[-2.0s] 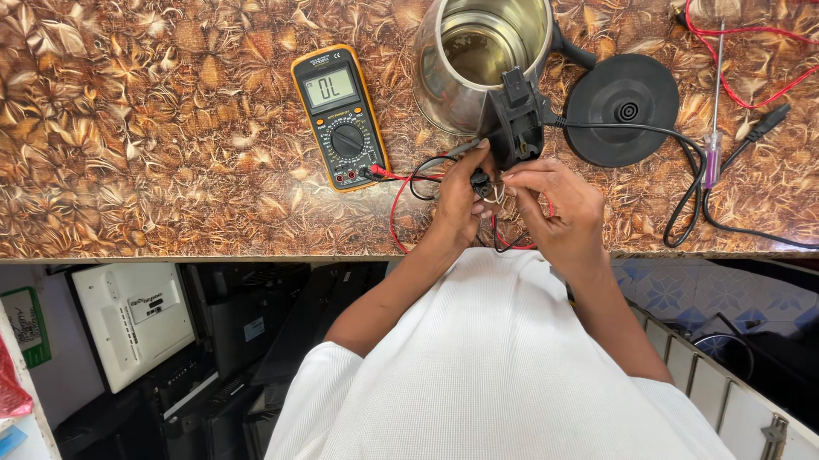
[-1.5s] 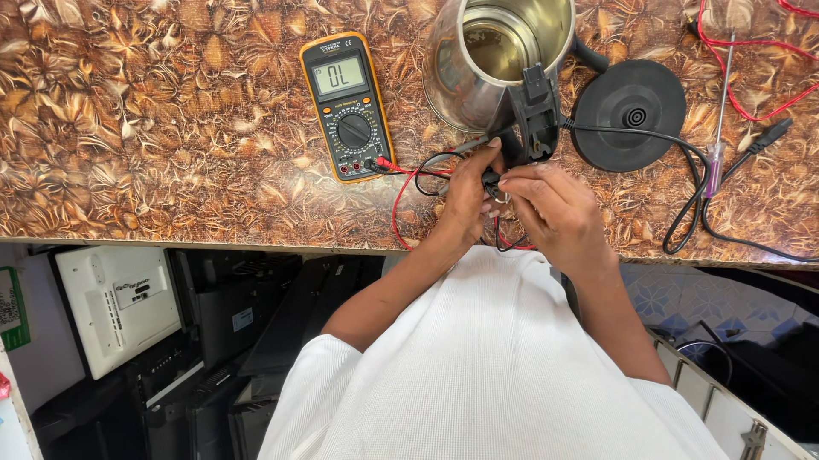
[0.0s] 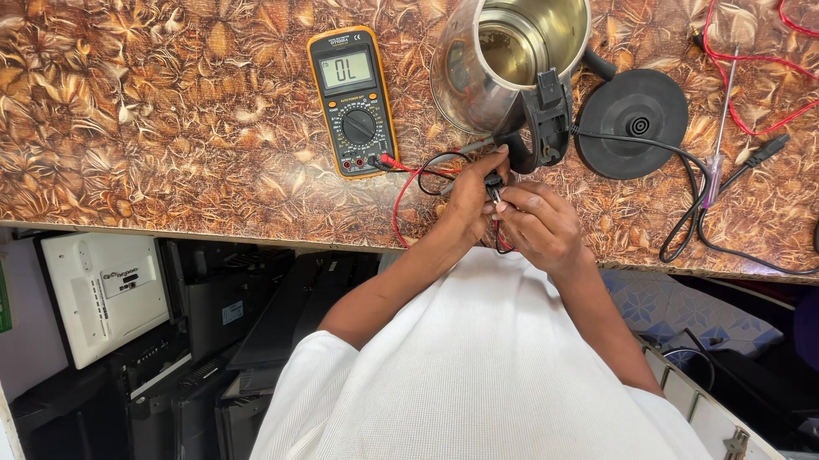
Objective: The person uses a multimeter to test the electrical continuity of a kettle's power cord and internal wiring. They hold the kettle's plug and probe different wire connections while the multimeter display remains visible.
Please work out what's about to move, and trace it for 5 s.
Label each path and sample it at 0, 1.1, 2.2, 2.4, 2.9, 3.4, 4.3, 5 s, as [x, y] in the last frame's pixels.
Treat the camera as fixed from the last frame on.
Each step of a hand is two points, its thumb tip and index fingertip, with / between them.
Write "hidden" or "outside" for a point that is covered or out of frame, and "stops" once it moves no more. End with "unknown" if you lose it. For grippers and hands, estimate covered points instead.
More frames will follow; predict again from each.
right hand: [501, 206]/[497, 210] [519, 186]/[511, 191] [518, 194]/[512, 199] [523, 192]/[515, 199] [516, 190]/[515, 190] [521, 195]/[511, 199] [526, 189]/[517, 187] [523, 194]/[511, 194]

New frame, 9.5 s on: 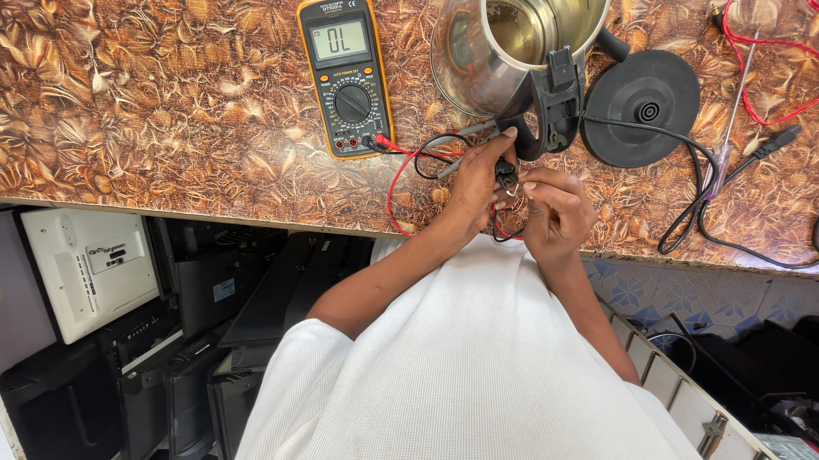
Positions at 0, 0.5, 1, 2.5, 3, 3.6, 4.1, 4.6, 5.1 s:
small black kettle connector with wires: [507, 175] [507, 176] [507, 176] [507, 174] [519, 176] [510, 178] [510, 182] [516, 185] [516, 189]
left hand: [517, 128]/[521, 164] [517, 129]/[520, 164] [517, 130]/[520, 164] [515, 129]/[520, 163] [498, 147]/[524, 173] [497, 142]/[517, 181] [497, 147]/[513, 185] [504, 150]/[521, 189] [502, 155]/[520, 194]

